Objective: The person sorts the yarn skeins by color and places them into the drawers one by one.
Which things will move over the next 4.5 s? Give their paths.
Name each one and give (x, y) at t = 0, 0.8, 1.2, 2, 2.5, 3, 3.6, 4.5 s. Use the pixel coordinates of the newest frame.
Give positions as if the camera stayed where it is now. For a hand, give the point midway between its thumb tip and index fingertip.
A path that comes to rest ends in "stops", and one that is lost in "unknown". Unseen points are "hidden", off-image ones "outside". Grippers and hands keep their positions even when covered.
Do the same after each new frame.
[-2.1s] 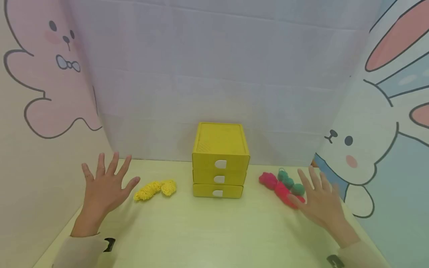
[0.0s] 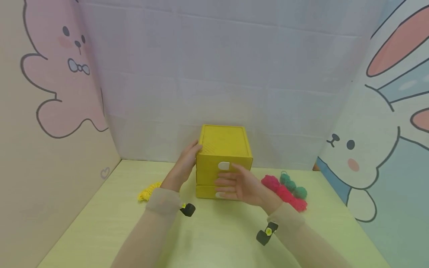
top yellow drawer: (224, 164) (224, 164) (224, 164) (224, 168) (224, 172) (225, 178) (225, 181) (225, 181)
right hand: (222, 169) (220, 165) (219, 166) (219, 172) (220, 181) (220, 188) (219, 195) (233, 206)

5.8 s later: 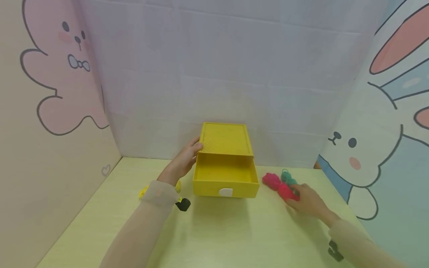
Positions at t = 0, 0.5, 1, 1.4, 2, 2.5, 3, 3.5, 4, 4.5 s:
long pink yarn skein: (290, 194) (288, 193) (290, 196) (283, 185) (266, 155) (231, 158) (215, 167) (209, 170) (208, 172) (214, 174)
right hand: (287, 195) (284, 193) (287, 196) (280, 186) (260, 157) (227, 161) (211, 169) (205, 170) (203, 171) (219, 164)

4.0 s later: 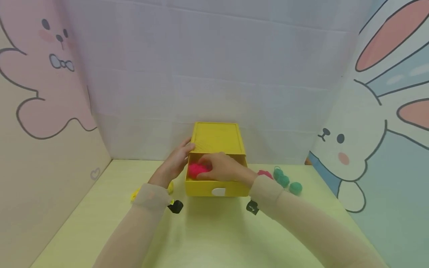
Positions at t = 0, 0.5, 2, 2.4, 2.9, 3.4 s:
right hand: (196, 171) (211, 164) (264, 169) (262, 175) (261, 178) (261, 181)

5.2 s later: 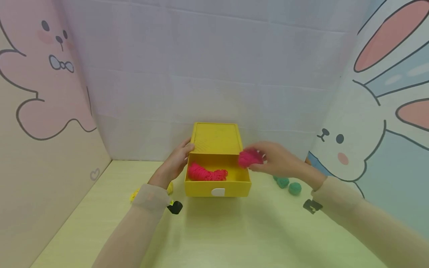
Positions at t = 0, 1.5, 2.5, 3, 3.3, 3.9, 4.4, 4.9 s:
small magenta yarn bundle: (250, 158) (228, 172) (232, 171) stops
right hand: (245, 161) (221, 176) (237, 162) (251, 169) (248, 183) (233, 203) (221, 197) (215, 189)

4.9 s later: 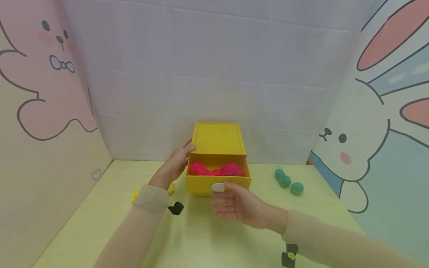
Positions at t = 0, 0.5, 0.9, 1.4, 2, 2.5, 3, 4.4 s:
top yellow drawer: (218, 179) (218, 171) (217, 168) (217, 163) stops
right hand: (216, 189) (216, 178) (215, 173) (216, 166) (215, 164) (217, 170) (226, 175) (218, 181)

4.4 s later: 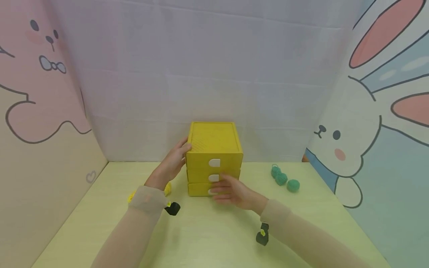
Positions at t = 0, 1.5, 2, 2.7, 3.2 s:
middle yellow drawer: (214, 177) (213, 179) (213, 182) (213, 187) (214, 192)
right hand: (215, 180) (211, 182) (212, 187) (212, 198) (212, 205)

